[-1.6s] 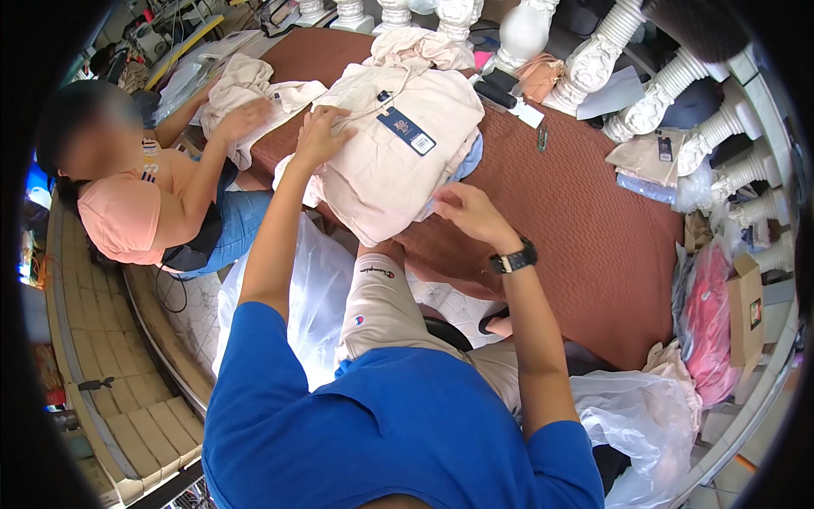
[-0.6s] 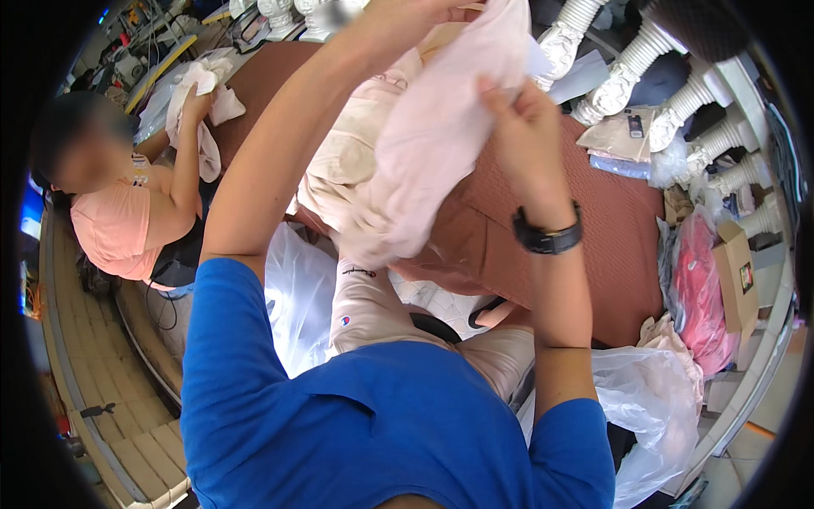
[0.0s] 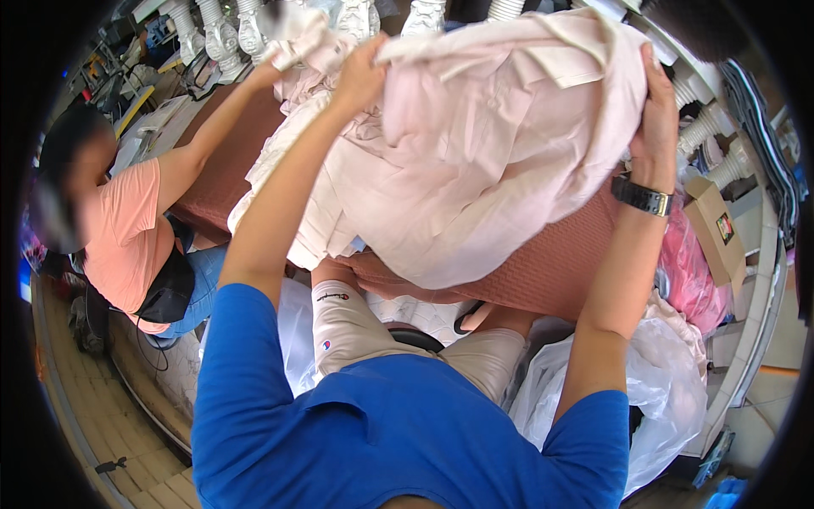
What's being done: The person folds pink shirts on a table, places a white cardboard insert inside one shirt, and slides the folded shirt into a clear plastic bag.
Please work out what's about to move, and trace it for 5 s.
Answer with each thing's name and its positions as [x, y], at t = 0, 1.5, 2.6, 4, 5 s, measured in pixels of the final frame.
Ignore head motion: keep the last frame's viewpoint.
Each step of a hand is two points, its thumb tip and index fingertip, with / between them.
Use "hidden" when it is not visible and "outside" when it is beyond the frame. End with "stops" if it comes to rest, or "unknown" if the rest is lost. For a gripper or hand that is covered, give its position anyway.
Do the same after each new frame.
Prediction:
pale pink shirt: [490, 146] [501, 231] [498, 243] [515, 241] [510, 250]
left hand: [391, 60]/[396, 41] [369, 275]/[364, 256] [261, 337]/[268, 352] [468, 209]/[472, 201] [496, 223]/[498, 208]
right hand: [647, 51]/[619, 39] [437, 257]/[433, 247] [506, 209]/[505, 212] [507, 232]/[508, 220] [583, 273]/[589, 276]

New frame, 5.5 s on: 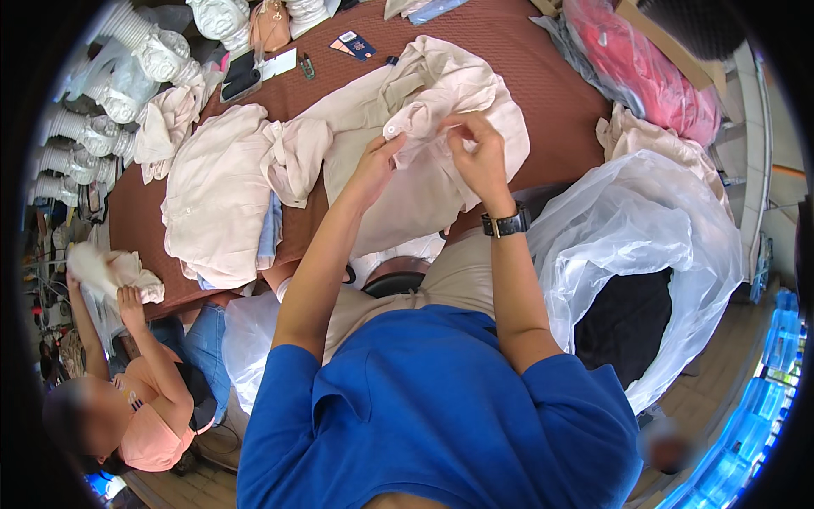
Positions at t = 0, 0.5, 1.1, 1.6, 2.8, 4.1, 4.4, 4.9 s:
pale pink shirt: [426, 140] [422, 142] [422, 126] [407, 129] [400, 149] [431, 158] [429, 154] [392, 167]
left hand: [404, 134]/[414, 129] [407, 178]/[406, 151] [333, 155]/[328, 156] [339, 188]/[343, 159] [321, 100]/[317, 97] [355, 199]/[350, 182] [378, 182]/[373, 162] [289, 179]/[292, 175]
right hand: [450, 139]/[443, 121] [508, 85]/[514, 81] [521, 106]/[522, 104] [471, 144]/[478, 116] [459, 104]/[460, 82] [486, 63]/[495, 62] [481, 66]/[493, 57] [320, 171]/[308, 153]

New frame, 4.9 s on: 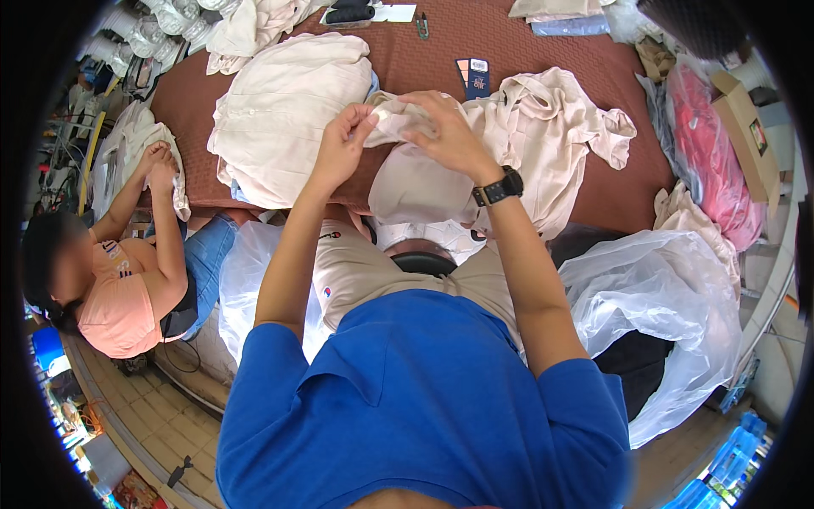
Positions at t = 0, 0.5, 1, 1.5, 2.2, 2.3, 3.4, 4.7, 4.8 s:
pale pink shirt: [502, 153] [507, 151] [485, 153] [488, 141] [744, 202] [735, 229] [682, 221] stops
pale pink shirt: [286, 117] [286, 117] [286, 117] [286, 117] [286, 117] [286, 117] [281, 114] [304, 96] [349, 86]
left hand: [378, 120]/[380, 118] [390, 113]/[399, 107] [376, 136]/[380, 128] [374, 154]/[367, 147] [360, 159]/[355, 154] [364, 160]/[360, 155] [282, 168]/[277, 169] [273, 161]/[256, 160] [269, 155]/[249, 150]
right hand: [414, 126]/[410, 104] [412, 128]/[406, 111] [527, 130]/[537, 120] [486, 118]/[508, 122] [790, 277]/[783, 270] [774, 298]/[768, 300] [331, 169]/[314, 150] [381, 12]/[366, 16] [440, 12]/[424, 14]

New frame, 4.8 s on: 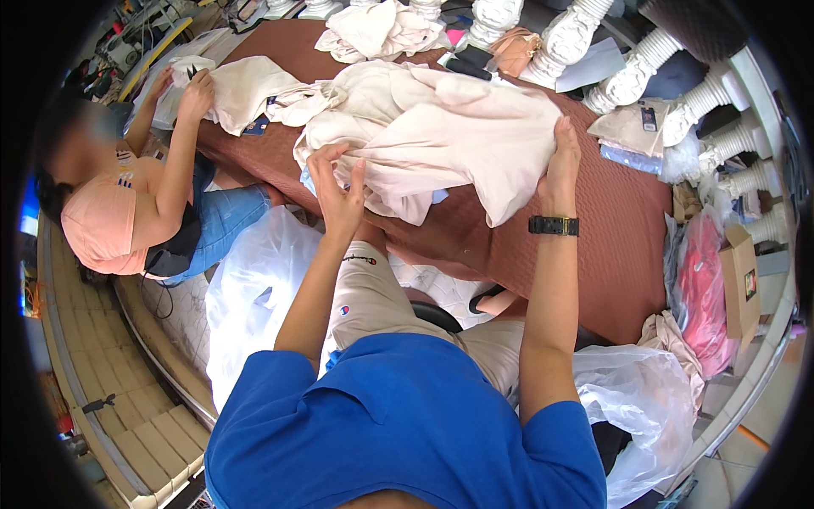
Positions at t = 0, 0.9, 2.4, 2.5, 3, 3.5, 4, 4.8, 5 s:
pale pink shirt: [458, 140] [555, 231] [644, 206] [630, 199] [560, 234] [560, 234] [561, 236] [569, 239] [574, 239]
left hand: [365, 162]/[350, 148] [456, 202]/[463, 182] [665, 156]/[660, 146] [663, 168]/[658, 158] [558, 149]/[559, 138] [508, 231]/[515, 225] [512, 237]/[527, 222] [525, 228]/[534, 220] [521, 220]/[529, 215]
right hand: [558, 119]/[543, 112] [610, 224]/[626, 214] [765, 181]/[752, 163] [745, 157]/[733, 144] [630, 209]/[637, 201] [563, 261]/[564, 252] [561, 281]/[561, 277] [555, 239]/[560, 240] [556, 249]/[563, 242]

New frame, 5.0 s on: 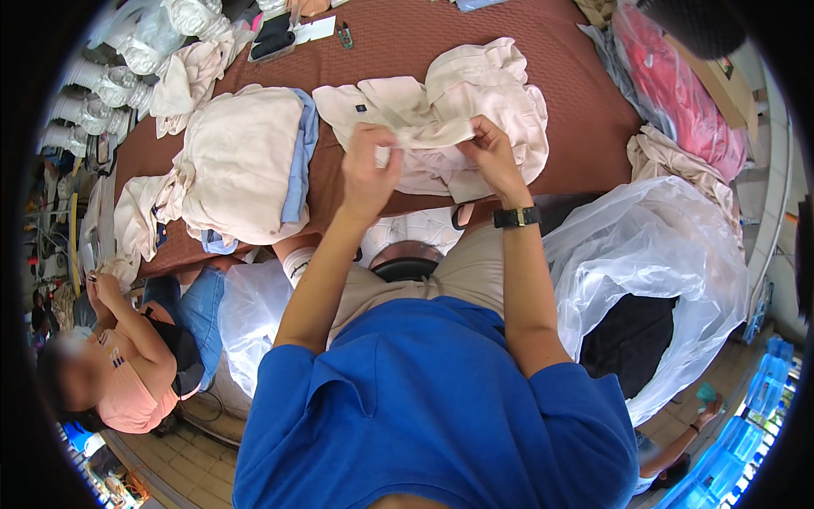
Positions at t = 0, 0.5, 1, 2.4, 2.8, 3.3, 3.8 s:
pale pink shirt: [448, 122] [410, 116] [436, 104] [373, 145] [363, 141] [357, 141] [375, 139]
left hand: [387, 141]/[382, 134] [188, 128]/[170, 118] [381, 64]/[375, 64] [388, 88]/[407, 83] [442, 122]/[422, 95] [395, 108]/[408, 95] [340, 93]/[350, 80]
right hand: [458, 137]/[462, 126] [536, 127]/[550, 125] [643, 49]/[632, 46] [466, 100]/[460, 92] [479, 94]/[478, 86] [458, 124]/[454, 100] [466, 97]/[464, 93]

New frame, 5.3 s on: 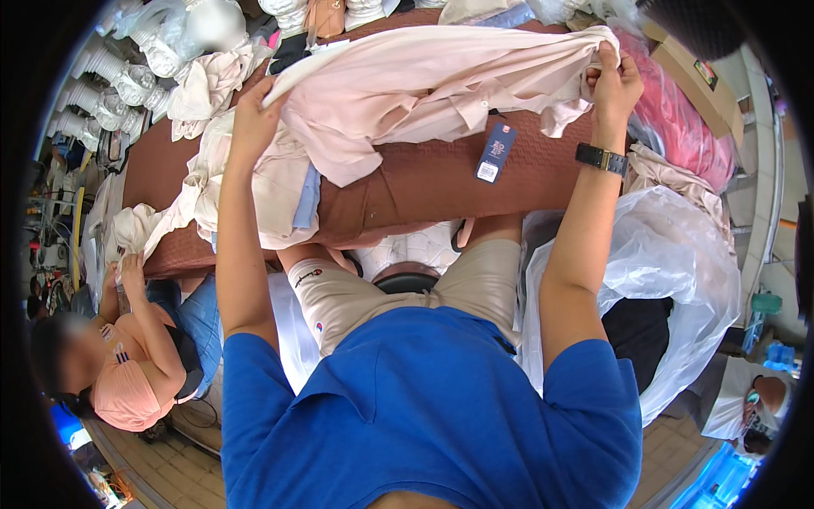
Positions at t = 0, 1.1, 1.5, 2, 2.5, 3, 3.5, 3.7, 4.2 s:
pale pink shirt: [420, 87] [394, 88] [374, 98] [392, 157] [381, 152] [380, 151] [422, 155] [427, 156] [419, 159]
left hand: [288, 91]/[290, 86] [185, 41]/[200, 32] [175, 34]/[193, 20] [294, 169]/[296, 163] [367, 240]/[364, 243] [345, 243]/[345, 234] [297, 225]/[296, 218] [250, 208]/[246, 199] [220, 175]/[223, 177]
right hand: [603, 42]/[601, 48] [611, 33]/[607, 34] [631, 3]/[635, 5] [468, 99]/[468, 88] [345, 160]/[340, 149] [329, 136]/[327, 123] [422, 83]/[422, 74] [453, 100]/[454, 86] [352, 94]/[351, 77]

